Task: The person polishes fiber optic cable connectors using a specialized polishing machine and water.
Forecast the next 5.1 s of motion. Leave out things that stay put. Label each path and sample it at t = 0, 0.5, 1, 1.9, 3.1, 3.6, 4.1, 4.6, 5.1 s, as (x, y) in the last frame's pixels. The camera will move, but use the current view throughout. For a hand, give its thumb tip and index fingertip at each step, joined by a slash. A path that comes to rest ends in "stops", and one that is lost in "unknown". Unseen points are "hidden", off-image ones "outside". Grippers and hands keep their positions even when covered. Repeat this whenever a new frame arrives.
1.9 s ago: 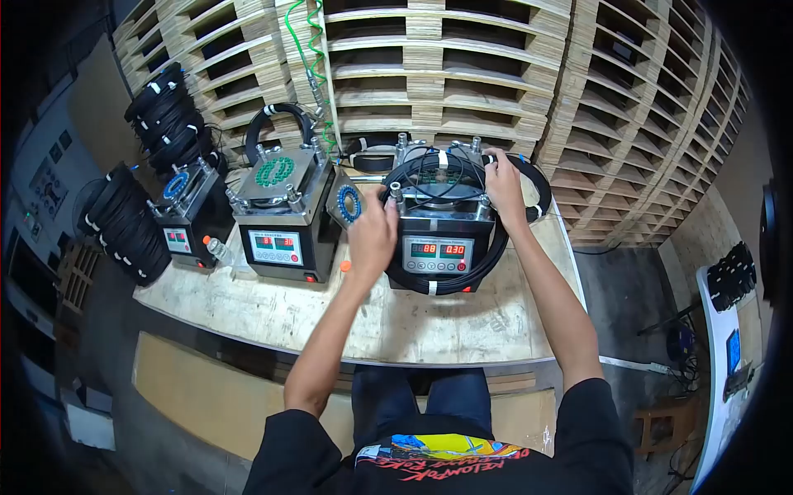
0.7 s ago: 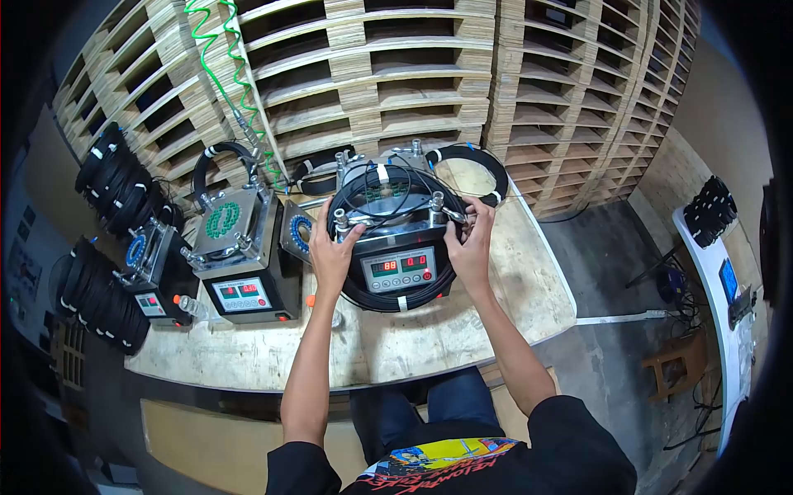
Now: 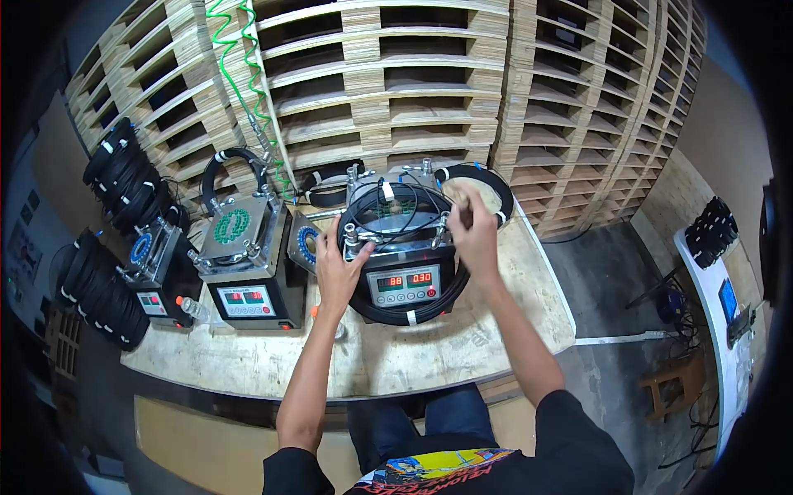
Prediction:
black fiber cable coil with blue connectors: (404, 251) (408, 252) (408, 253) (397, 255) (401, 258) (401, 258) (401, 254) (400, 252) (418, 318)
left hand: (371, 244)/(337, 218) (384, 241)/(345, 206) (381, 243)/(346, 207) (380, 185)/(383, 177) (348, 246)/(348, 239) (319, 245)/(322, 232) (324, 256)/(323, 241) (344, 266)/(328, 240) (350, 339)/(333, 299)
right hand: (453, 211)/(454, 186) (402, 173)/(394, 167) (398, 178)/(404, 170) (411, 171)/(418, 164) (433, 238)/(437, 236) (475, 213)/(466, 203) (473, 228)/(468, 223) (460, 237)/(464, 225) (492, 306)/(496, 296)

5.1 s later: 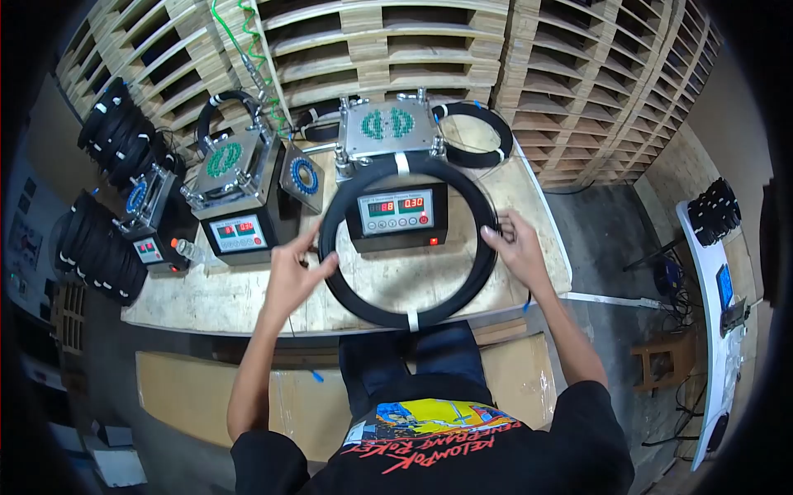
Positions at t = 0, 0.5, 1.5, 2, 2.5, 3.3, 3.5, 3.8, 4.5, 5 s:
black fiber cable coil with blue connectors: (408, 241) (406, 323) (407, 310) stops
square metal fixture plate with green slots: (388, 126) (388, 126) (386, 124) (371, 98) (341, 86) stops
metal air gun on green hose: (256, 77) (256, 77) (256, 77) (256, 77) (256, 77) (254, 76) (254, 79) (253, 73) (394, 86) (410, 84)
left hand: (336, 259)/(320, 218) (353, 323)/(346, 298) (358, 135)/(343, 130) (359, 126)/(348, 119) (333, 113)/(331, 124) (258, 72)/(261, 60) (270, 66)/(265, 55) (265, 57)/(263, 52) (382, 70)/(392, 80) (326, 110)/(326, 103)
right hand: (485, 232)/(489, 222) (461, 303)/(466, 293) (418, 116)/(420, 127) (398, 73)/(400, 82) (386, 87)/(385, 77) (419, 104)/(410, 89) (420, 107)/(411, 91) (418, 109)/(410, 98) (363, 105)/(353, 101) (390, 91)/(384, 88)

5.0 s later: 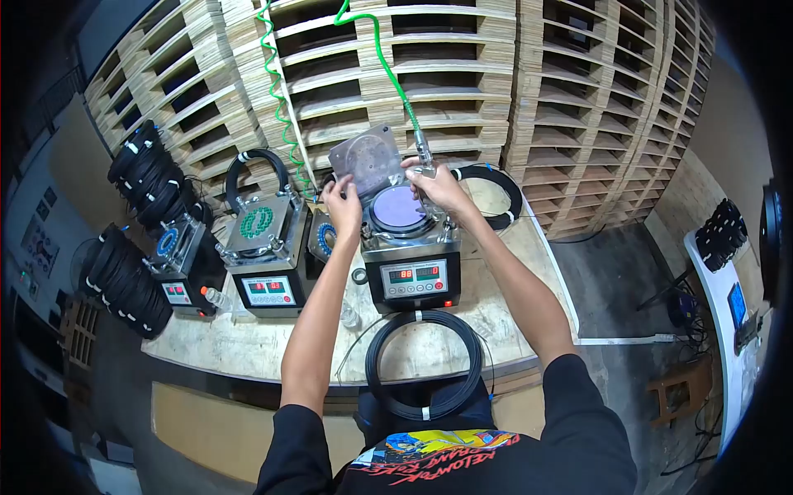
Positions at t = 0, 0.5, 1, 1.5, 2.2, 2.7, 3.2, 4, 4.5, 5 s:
round purple polishing pad with black underside: (399, 208) (399, 208) (399, 208) (412, 202) (362, 179) (363, 181) (400, 207) stops
metal air gun on green hose: (425, 167) (415, 158) (415, 138) (443, 149) (419, 162) (414, 155) (449, 134) (445, 145) (337, 171) (262, 128)
left hand: (351, 185)/(351, 178) (354, 207)/(347, 183) (386, 197)/(387, 179) (399, 228)/(418, 210) (353, 189)/(348, 159) (354, 192)/(350, 162) (394, 228)/(406, 219) (398, 222)/(404, 210) (338, 166)/(352, 153) (282, 111)/(276, 116)
right hand: (408, 174)/(402, 170) (400, 159)/(393, 158) (400, 146)/(399, 135) (424, 160)/(425, 146) (404, 177)/(402, 164) (397, 162)/(395, 151) (431, 138)/(433, 129) (430, 153)/(428, 148) (380, 187)/(374, 186) (431, 181)/(423, 175)

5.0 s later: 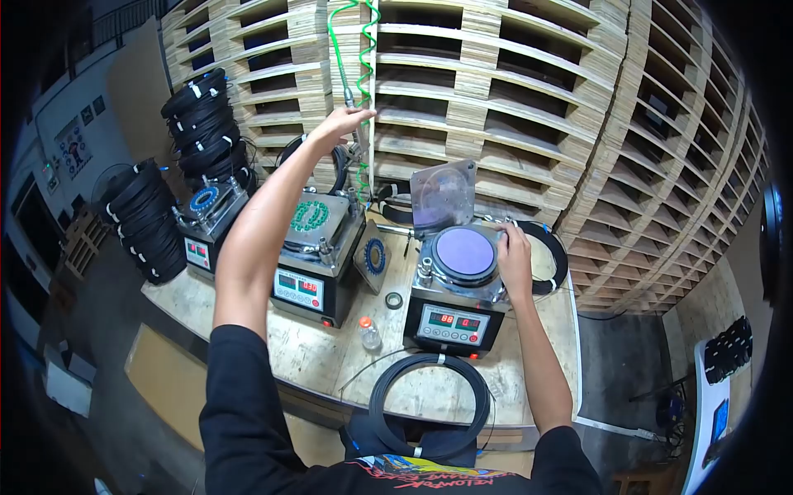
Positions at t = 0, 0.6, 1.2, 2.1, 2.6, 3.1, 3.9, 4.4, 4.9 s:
metal air gun on green hose: (352, 124) (345, 138) (372, 149) stops
clear water bottle with orange cap: (369, 334) (369, 334) (369, 332) (491, 226) (499, 242) (480, 223) (503, 220) (443, 219) (372, 312)
left hand: (375, 112)/(363, 113) (370, 128)/(359, 124) (375, 339)/(375, 297) (489, 231)/(490, 213) (439, 225)/(429, 189) (427, 235)/(423, 198) (429, 223)/(427, 206) (454, 229)/(446, 213) (382, 316)/(368, 302)
right hand: (505, 238)/(499, 229) (507, 238)/(502, 232) (505, 239)/(499, 233) (523, 227)/(511, 223) (497, 233)/(503, 212) (460, 209)/(464, 182) (519, 220)/(522, 218) (486, 241)/(485, 237) (500, 241)/(496, 233)

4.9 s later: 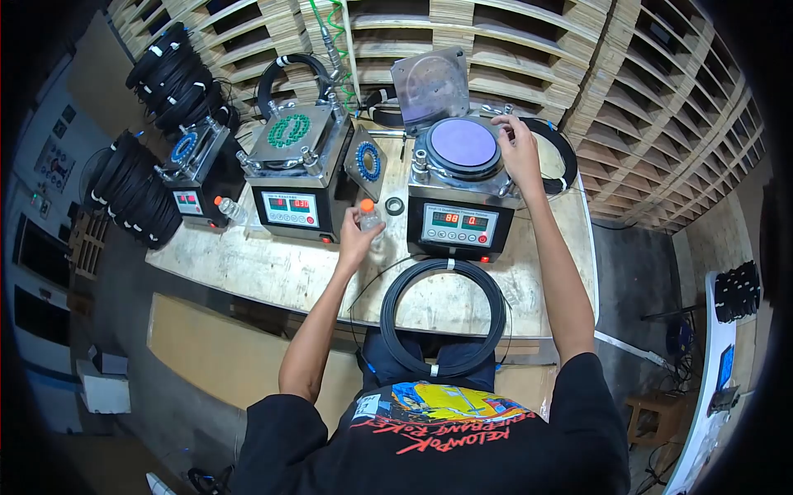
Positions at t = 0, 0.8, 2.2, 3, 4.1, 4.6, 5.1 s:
square metal fixture plate with green slots: (430, 87) (432, 84) (471, 134) stops
left hand: (382, 223)/(366, 211) (420, 113)/(419, 112) (435, 138)/(424, 120) (438, 177)/(431, 117) (454, 113)/(443, 92) (399, 177)/(399, 160) (379, 280)/(380, 272)
right hand: (502, 130)/(496, 121) (505, 122)/(504, 101) (502, 144)/(504, 128) (504, 187)/(510, 138) (494, 120)/(490, 106) (537, 170)/(532, 157) (484, 303)/(500, 294)

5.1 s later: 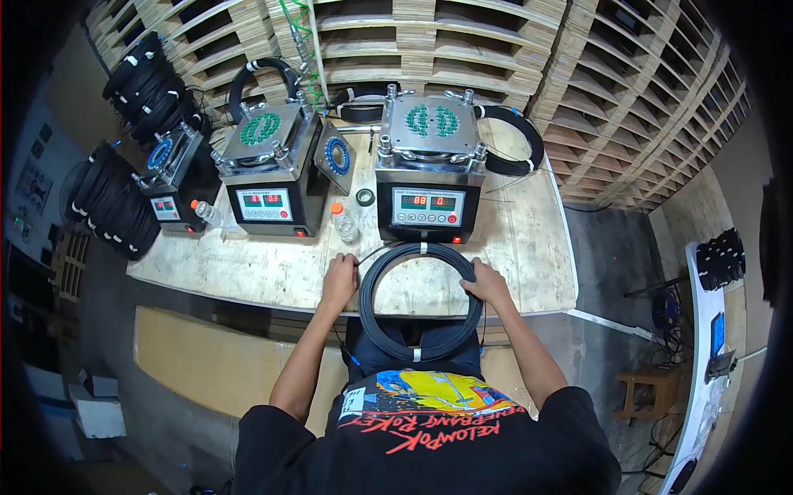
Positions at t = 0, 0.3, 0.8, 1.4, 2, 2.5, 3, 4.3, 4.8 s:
black fiber cable coil with blue connectors: (420, 302) (420, 307) (374, 310) (245, 212) (237, 154) (220, 150) (220, 158) (208, 172) (201, 168)
left hand: (355, 269)/(355, 261) (370, 276)/(360, 274) (336, 303)/(324, 298) (205, 212)/(204, 214) (213, 162)/(217, 164) (213, 160)/(218, 158) (210, 164)/(216, 160) (224, 232)/(239, 227) (196, 217)/(202, 216)
right hand: (461, 284)/(476, 274) (466, 287)/(475, 276) (423, 268)/(425, 256) (305, 176)/(303, 157) (288, 139)/(290, 126) (282, 138)/(293, 129) (288, 146)/(298, 137) (244, 206)/(250, 222) (235, 236)/(232, 240)

